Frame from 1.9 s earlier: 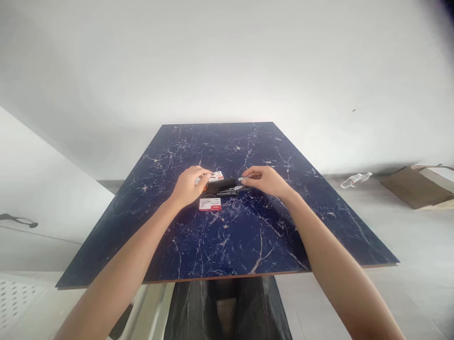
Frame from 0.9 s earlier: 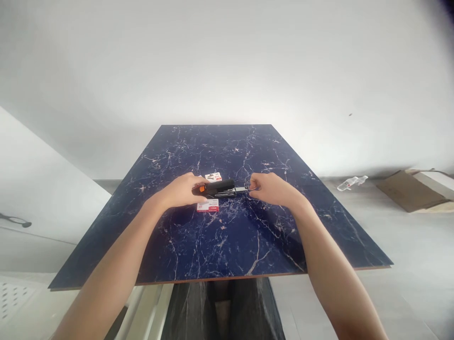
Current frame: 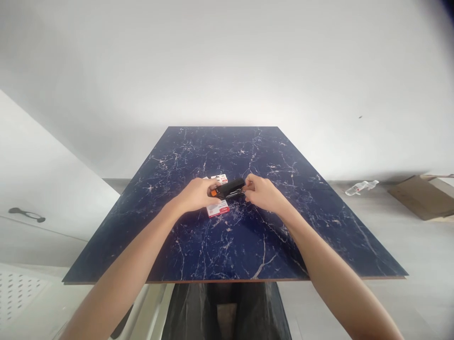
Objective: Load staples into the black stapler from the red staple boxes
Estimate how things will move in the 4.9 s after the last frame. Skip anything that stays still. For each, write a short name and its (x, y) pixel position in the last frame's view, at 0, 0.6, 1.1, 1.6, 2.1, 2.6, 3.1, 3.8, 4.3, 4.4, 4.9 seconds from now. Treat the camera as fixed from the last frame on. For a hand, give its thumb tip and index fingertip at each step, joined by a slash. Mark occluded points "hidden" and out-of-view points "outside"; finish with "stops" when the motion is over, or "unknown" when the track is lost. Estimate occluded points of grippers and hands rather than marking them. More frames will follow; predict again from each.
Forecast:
black stapler with orange button: (228, 189) (237, 190) (238, 189) (238, 193) (238, 193) (239, 192) stops
red and white staple box: (218, 209) (243, 220) (225, 211) (217, 200) (217, 200) (217, 200) (217, 200) hidden hidden hidden hidden
red and white staple box: (206, 179) (206, 179) (206, 179) (204, 185) (205, 188) (205, 190) (222, 201) (229, 199) stops
small white printed box: (220, 178) (220, 178) (220, 178) (220, 178) (220, 178) (220, 178) (220, 178) (220, 178) (225, 180) (227, 181) (229, 183)
left hand: (221, 201)/(221, 190) (240, 217)/(233, 190) (225, 217)/(225, 193) (206, 189)/(201, 187) (223, 215)/(226, 200) (202, 198)/(212, 181) (224, 217)/(231, 193) (233, 213)/(236, 182) (220, 187)/(225, 180) (223, 189)/(229, 183) (227, 215)/(229, 177)
right hand: (251, 195)/(246, 190) (248, 182)/(249, 182) (248, 173)/(248, 177) (247, 176)/(245, 178) (246, 176)/(244, 177) (245, 177)/(243, 176) (242, 179)/(240, 178) (239, 183)/(238, 175) stops

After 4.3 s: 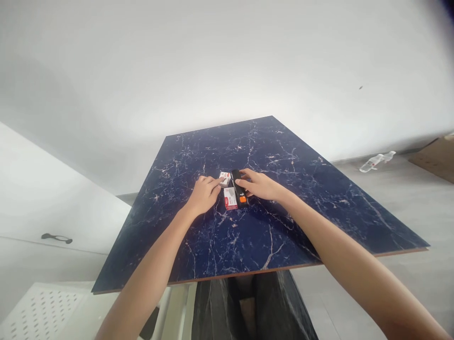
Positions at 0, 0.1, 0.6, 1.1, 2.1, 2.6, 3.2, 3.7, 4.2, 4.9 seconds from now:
black stapler with orange button: (240, 189) (240, 188) (240, 187) (299, 155) (311, 153) (311, 153) (311, 153) (311, 153) (246, 164) (175, 176)
red and white staple box: (230, 197) (230, 197) (230, 196) (289, 167) (301, 162) (301, 162) (301, 162) (301, 162) (237, 176) (168, 190)
small white printed box: (224, 178) (226, 179) (228, 180) (284, 157) (293, 151) (293, 151) (293, 151) (293, 151) (233, 163) (168, 175)
left hand: (220, 186)/(225, 178) (222, 187)/(228, 180) (231, 212)/(227, 175) (292, 180)/(286, 151) (233, 195)/(234, 184) (233, 195)/(234, 183) (234, 196)/(234, 184) (234, 196)/(235, 184) (171, 175)/(174, 170) (159, 177)/(162, 174)
right hand: (237, 180)/(236, 173) (237, 180)/(235, 174) (237, 180)/(235, 175) (296, 165)/(299, 159) (237, 202)/(231, 183) (236, 201)/(231, 183) (234, 197)/(231, 183) (234, 197)/(230, 185) unknown

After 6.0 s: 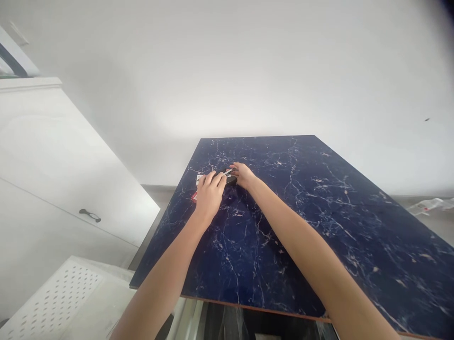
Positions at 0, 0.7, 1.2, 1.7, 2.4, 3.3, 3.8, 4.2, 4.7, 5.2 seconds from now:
black stapler with orange button: (224, 178) (215, 175) (222, 180) (214, 184) (206, 177) (208, 180) (208, 180) (208, 180) (205, 181) (244, 185)
red and white staple box: hidden hidden hidden hidden hidden (195, 193) (195, 193) (195, 193) (194, 195) (209, 196)
red and white staple box: (195, 197) (195, 197) (195, 197) (203, 190) hidden (217, 194) (217, 194) (217, 194) (217, 194) (241, 208)
small white printed box: (200, 178) (200, 178) (200, 178) (200, 178) (200, 178) (200, 178) (200, 178) (200, 178) (219, 179) (242, 179)
silver strip of staples: hidden hidden hidden hidden (222, 184) (222, 184) (222, 184) (222, 184) (222, 184) (248, 194)
left hand: (220, 185)/(228, 177) (215, 182)/(214, 173) (219, 184)/(219, 169) (202, 197)/(200, 192) (219, 195)/(215, 191) (299, 221)/(295, 205) (299, 221)/(296, 203) (301, 224)/(296, 205) (192, 171)/(195, 171) (244, 191)/(245, 184)
right hand: (235, 164)/(231, 166) (226, 174)/(220, 176) (225, 184)/(219, 179) (218, 196)/(222, 192) (237, 184)/(232, 179) (293, 206)/(279, 199) (294, 205)/(281, 197) (293, 205)/(281, 195) (297, 200)/(286, 194) (291, 203)/(281, 194)

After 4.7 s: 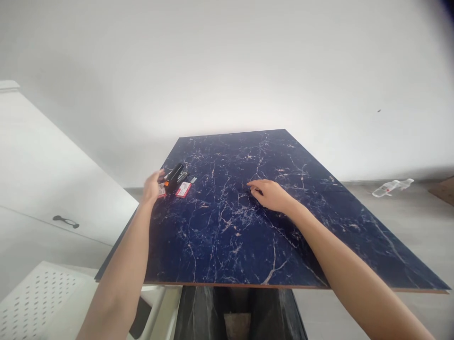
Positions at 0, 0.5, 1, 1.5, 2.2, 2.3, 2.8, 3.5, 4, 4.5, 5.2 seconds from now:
black stapler with orange button: (175, 178) (208, 179) (227, 190) (227, 191) (227, 193) (228, 193) (228, 193) (228, 194) (228, 194) (226, 193) (239, 195)
red and white staple box: (162, 192) (172, 192) (184, 192) (200, 192) stops
red and white staple box: (183, 190) (204, 199) (216, 211) (216, 211) (216, 211) (216, 211) (216, 211) (216, 211) (216, 211) (216, 211) (220, 215)
small white printed box: (182, 175) (203, 173) (221, 182) stops
silver strip of staples: (193, 179) (214, 187) (235, 206) (236, 206) (259, 180) (255, 182) (256, 177) (256, 180) (250, 195) (250, 196) hidden
left hand: (159, 169)/(164, 169) (207, 184)/(210, 178) (220, 193)/(220, 172) (215, 191)/(219, 185) (224, 198)/(227, 186) (224, 198)/(227, 186) (224, 197)/(227, 186) (223, 198)/(227, 185) (223, 198)/(227, 185) (219, 200)/(221, 185) (230, 224)/(235, 207)
right hand: (253, 189)/(246, 184) (248, 192)/(242, 185) (240, 194)/(239, 192) (244, 204)/(240, 203) (255, 182)/(253, 180) (253, 183)/(250, 182) (255, 179)/(251, 177) (252, 183)/(252, 180) (249, 197)/(247, 196) (259, 200)/(260, 197) (244, 194)/(246, 192)

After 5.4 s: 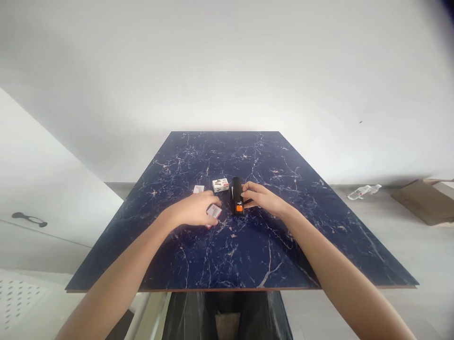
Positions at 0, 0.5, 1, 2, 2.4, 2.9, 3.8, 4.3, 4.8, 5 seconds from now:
black stapler with orange button: (238, 195) (237, 195) (238, 195) (238, 196) (238, 195) (249, 188) (315, 177) stops
red and white staple box: (198, 190) (198, 190) (218, 194) (227, 205) (227, 206) (240, 195) (304, 185) stops
red and white staple box: (214, 212) (226, 206) (227, 209) hidden hidden hidden hidden hidden hidden hidden
small white printed box: (221, 184) (221, 184) (221, 184) (222, 184) (227, 189) (239, 181) (297, 172) stops
left hand: (221, 219)/(224, 206) (232, 214)/(234, 196) (223, 208)/(223, 190) (219, 188)/(224, 184) (226, 217)/(230, 187) (243, 212)/(239, 176) (233, 191)/(227, 201) (232, 210)/(227, 215) (234, 211)/(223, 219) (234, 210)/(229, 214)
right hand: (241, 196)/(244, 194) (240, 198)/(244, 197) (239, 197)/(245, 198) (240, 195)/(245, 197) (240, 195)/(245, 197) (254, 189)/(256, 188) (238, 205)/(234, 175) (227, 205)/(219, 199) (226, 220)/(220, 200) (226, 219)/(220, 194)

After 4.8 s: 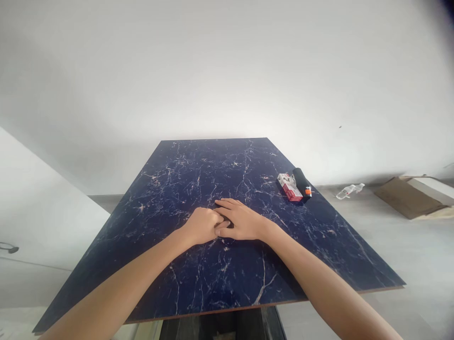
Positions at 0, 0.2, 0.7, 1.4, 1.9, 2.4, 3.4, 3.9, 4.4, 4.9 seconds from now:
black stapler with orange button: (302, 183) (302, 183) (302, 183) (278, 178) (158, 184) (148, 181) (156, 182) (148, 179) (140, 177) (148, 176)
red and white staple box: (292, 192) (292, 192) (292, 192) (269, 192) hidden hidden hidden hidden hidden hidden
small white printed box: (285, 179) (285, 179) (285, 179) (264, 179) (150, 184) hidden hidden hidden hidden hidden
left hand: (226, 221)/(216, 231) (227, 220)/(222, 225) (227, 220)/(234, 212) (177, 192)/(180, 188) (149, 183)/(150, 177) (153, 182)/(153, 181) (153, 188)/(166, 181) (150, 186)/(164, 179) (153, 185)/(161, 182) (146, 186)/(146, 166)
right hand: (219, 233)/(212, 211) (218, 231)/(212, 204) (223, 221)/(215, 197) (275, 183)/(280, 177) (157, 189)/(168, 187) (167, 168)/(167, 172) (166, 174)/(166, 175) (169, 179)/(167, 170) (166, 176)/(165, 172) (166, 167)/(162, 164)

